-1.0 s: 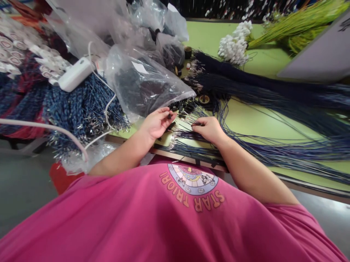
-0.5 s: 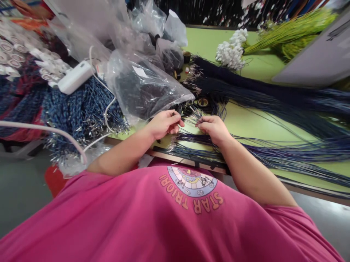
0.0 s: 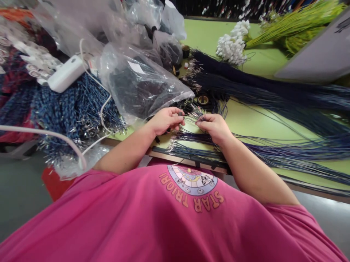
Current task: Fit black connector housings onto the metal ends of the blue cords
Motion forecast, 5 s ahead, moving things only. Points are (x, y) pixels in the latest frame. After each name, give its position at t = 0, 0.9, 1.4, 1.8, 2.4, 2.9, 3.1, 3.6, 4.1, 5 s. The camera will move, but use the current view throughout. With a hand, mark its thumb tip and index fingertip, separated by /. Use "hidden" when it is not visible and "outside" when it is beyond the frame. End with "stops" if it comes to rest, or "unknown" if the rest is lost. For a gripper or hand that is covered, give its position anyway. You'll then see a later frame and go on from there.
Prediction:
bunch of blue cords with metal ends: (201, 117) (198, 119) (197, 120) (197, 121) (198, 120) (199, 117) (199, 118) (200, 119) (200, 119) (194, 125)
small black connector housing: (182, 114) (186, 120) (188, 124) (190, 125) (182, 122) (183, 125) (184, 124) (185, 122) (186, 122) hidden
left hand: (185, 120)/(184, 116) (185, 124)/(187, 120) (188, 128)/(188, 124) (188, 127)/(189, 124) (181, 124)/(182, 121) (182, 127)/(183, 123) (183, 125)/(183, 122) (184, 124)/(184, 120) (186, 126)/(186, 121) (185, 113)/(188, 108)
right hand: (195, 123)/(196, 124) (195, 124)/(196, 126) (192, 126)/(194, 128) (191, 128)/(195, 129) (199, 123)/(196, 118) (198, 122)/(196, 122) (196, 124)/(198, 126) (195, 126)/(196, 129) (195, 126)/(198, 131) (193, 127)/(193, 129)

